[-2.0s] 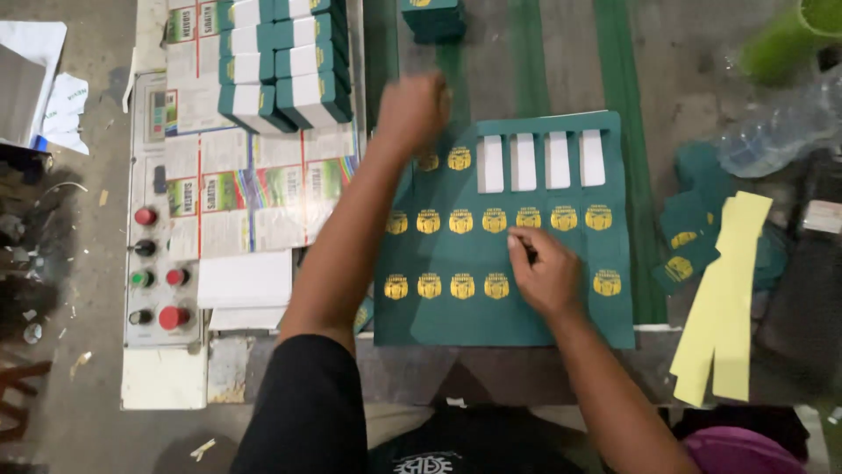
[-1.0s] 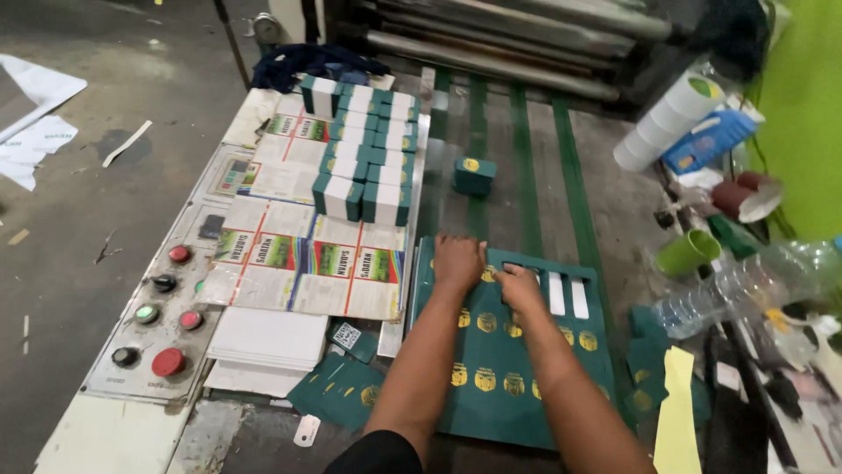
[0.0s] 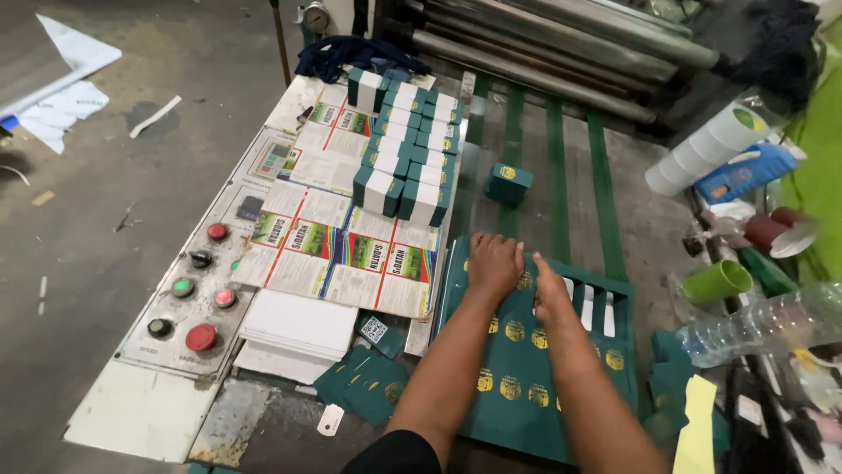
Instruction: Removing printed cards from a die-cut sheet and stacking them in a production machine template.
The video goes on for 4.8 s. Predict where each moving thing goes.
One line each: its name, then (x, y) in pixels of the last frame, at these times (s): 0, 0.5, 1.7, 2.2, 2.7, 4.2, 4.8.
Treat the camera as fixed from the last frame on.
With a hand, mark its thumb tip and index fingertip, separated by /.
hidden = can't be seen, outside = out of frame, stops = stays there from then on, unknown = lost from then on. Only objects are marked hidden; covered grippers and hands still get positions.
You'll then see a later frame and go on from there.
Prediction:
small stack of green cards: (525, 283) (532, 284) (560, 287) (575, 285) (588, 295) (577, 311) (551, 330)
green die-cut sheets: (529, 348) (548, 350) (574, 354) (557, 351) (560, 352) (547, 352) (561, 346)
left hand: (522, 245)/(513, 250) (539, 239)/(529, 245) (552, 235)/(535, 246) (559, 257)/(535, 260) (573, 283)/(561, 278) (543, 307)/(543, 294) (517, 329)/(511, 329)
right hand: (538, 256)/(531, 273) (553, 252)/(524, 272) (572, 256)/(536, 254) (564, 253)/(526, 264) (562, 254)/(542, 259) (555, 255)/(525, 267) (545, 252)/(529, 267)

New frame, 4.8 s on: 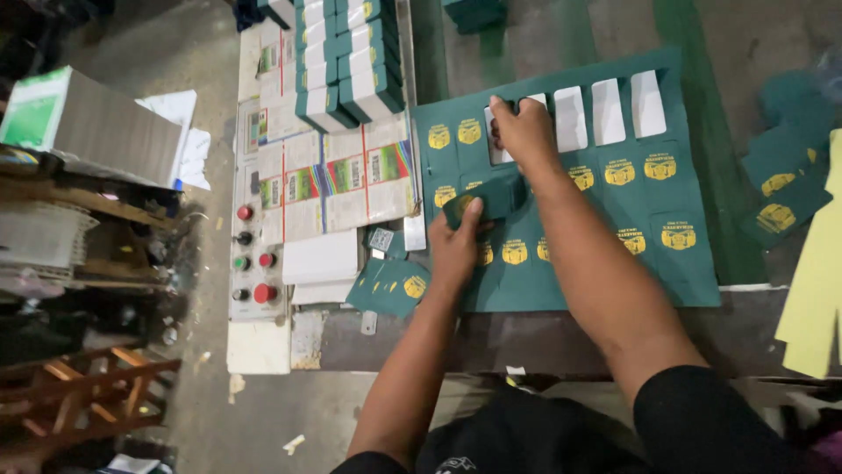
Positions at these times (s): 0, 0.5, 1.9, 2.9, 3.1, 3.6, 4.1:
small stack of green cards: (484, 200) (479, 204) (523, 244) (531, 306) (529, 325) (513, 360) (508, 363)
green die-cut sheets: (563, 191) (543, 209) stops
left hand: (477, 206)/(481, 205) (467, 207)/(473, 206) (504, 262)/(487, 229) (489, 299)/(498, 291) (484, 313)/(501, 303) (479, 344)/(503, 331) (499, 360)/(511, 335)
right hand: (496, 96)/(494, 120) (483, 168)/(488, 139) (544, 260)/(537, 223) (559, 312)/(545, 283) (553, 337)/(537, 304) (527, 372)/(517, 339) (525, 375)/(510, 346)

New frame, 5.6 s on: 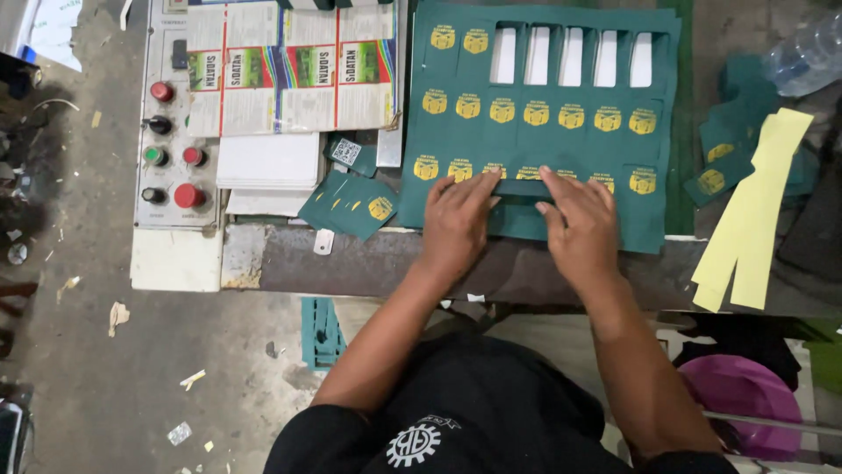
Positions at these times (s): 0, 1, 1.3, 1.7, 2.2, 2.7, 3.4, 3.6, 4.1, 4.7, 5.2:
small stack of green cards: (520, 190) outside outside outside stops
small stack of green cards: (474, 53) (474, 53) (474, 53) (474, 53) (474, 53) (474, 53) (493, 51) (494, 49) (498, 47) (486, 38) (495, 32)
green die-cut sheets: (537, 125) (537, 125) (537, 125) (537, 125) (537, 125) (537, 125) (537, 125) (537, 125) (537, 125) (559, 123) (560, 114)
left hand: (490, 201)/(497, 171) outside outside outside outside outside outside outside outside outside outside
right hand: (542, 206)/(543, 172) outside outside outside outside (526, 34)/(522, 31) (508, 36)/(513, 36) (509, 32)/(513, 33) (518, 27)/(523, 30) outside/(504, 28) outside/(508, 26)

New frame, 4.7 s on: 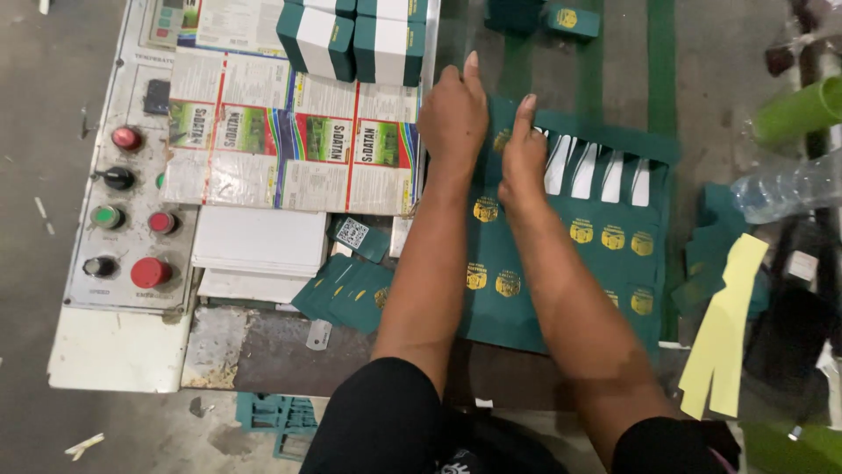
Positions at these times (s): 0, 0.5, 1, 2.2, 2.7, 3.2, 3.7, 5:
small stack of green cards: (500, 151) (507, 158) (510, 149) (452, 185) (469, 229) (467, 216) (530, 292) (499, 381)
green die-cut sheets: (550, 234) (558, 235) (541, 238) (533, 228) (530, 231) (517, 255) stops
left hand: (476, 58)/(464, 86) (490, 50)/(470, 63) (543, 121)/(503, 123) (461, 184)/(453, 173) (460, 230)/(457, 218) (456, 218)/(449, 203) (505, 303)/(509, 273) (472, 372)/(481, 354)
right hand: (533, 100)/(501, 131) (544, 103)/(511, 136) (527, 97)/(493, 118) (517, 83)/(476, 111) (472, 110)/(470, 116) (504, 173)/(515, 146) (534, 305)/(549, 277) (537, 393)/(521, 365)

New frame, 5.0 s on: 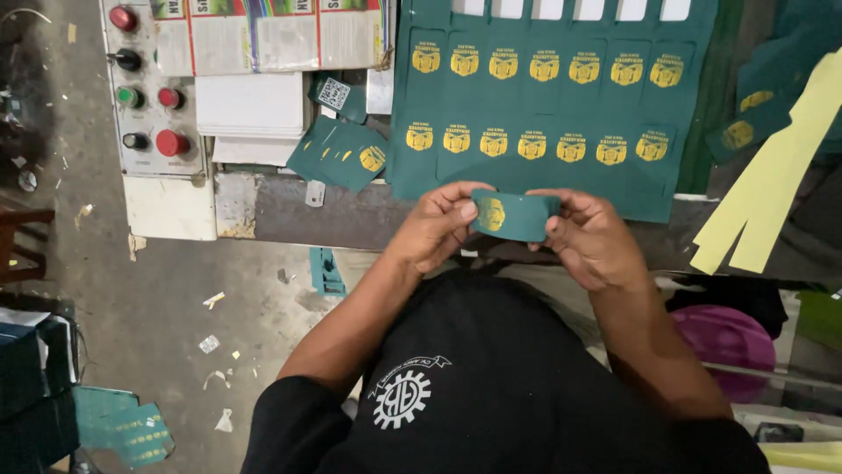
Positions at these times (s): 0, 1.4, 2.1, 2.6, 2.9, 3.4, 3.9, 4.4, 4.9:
small stack of green cards: (510, 216) (474, 273) (508, 254) (519, 152) (521, 158) (520, 119) outside outside outside
left hand: (477, 207)/(492, 191) (474, 244)/(491, 240) (470, 229)/(494, 220) (485, 165)/(489, 137) (485, 153)/(473, 119) (480, 128)/(472, 107) (456, 117)/(446, 90) (457, 116)/(446, 91) (459, 109)/(449, 83)
right hand: (548, 221)/(533, 196) (537, 267)/(518, 257) (552, 252)/(526, 237) (553, 166)/(544, 138) (555, 166)/(556, 131) (563, 116)/(564, 97) outside outside outside

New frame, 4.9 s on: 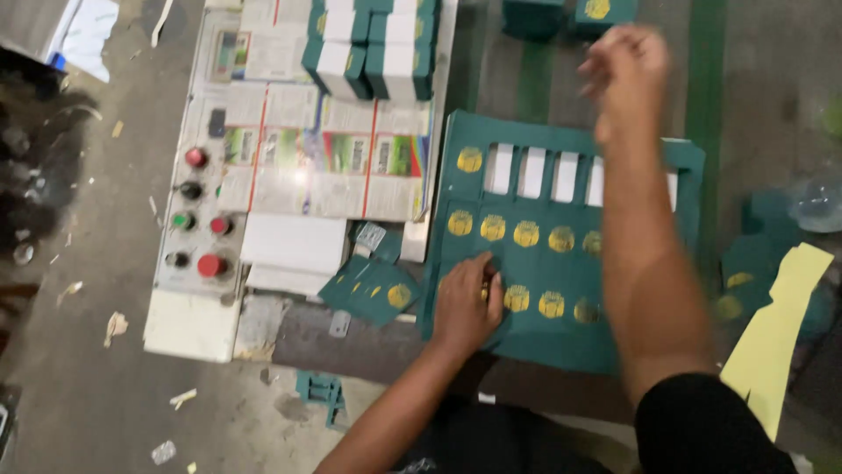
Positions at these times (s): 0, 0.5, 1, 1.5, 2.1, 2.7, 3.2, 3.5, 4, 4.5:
small stack of green cards: (468, 169) (468, 169) (468, 169) (475, 176) (481, 179) (484, 179) (478, 175) (483, 177) (486, 176) (489, 167)
green die-cut sheets: (559, 245) (559, 245) (565, 262) (567, 262) (570, 263) (573, 265) (568, 263) (572, 266) (576, 266) (580, 262)
left hand: (495, 280)/(489, 259) (476, 240)/(471, 232) (455, 152)/(440, 141) (465, 142)/(451, 148) (478, 155)/(461, 148) (485, 155)/(460, 135) (479, 146)/(454, 148) (482, 148)/(457, 150) (486, 146)/(468, 150) (486, 137)/(468, 160)
right hand: (610, 41)/(617, 38) (501, 151)/(498, 138) (505, 160)/(499, 149) (504, 160)/(497, 147) (507, 160)/(503, 153) (504, 160)/(502, 153) (503, 158)/(499, 154) (508, 158)/(504, 154) (498, 155)/(490, 145) (513, 128)/(480, 137)

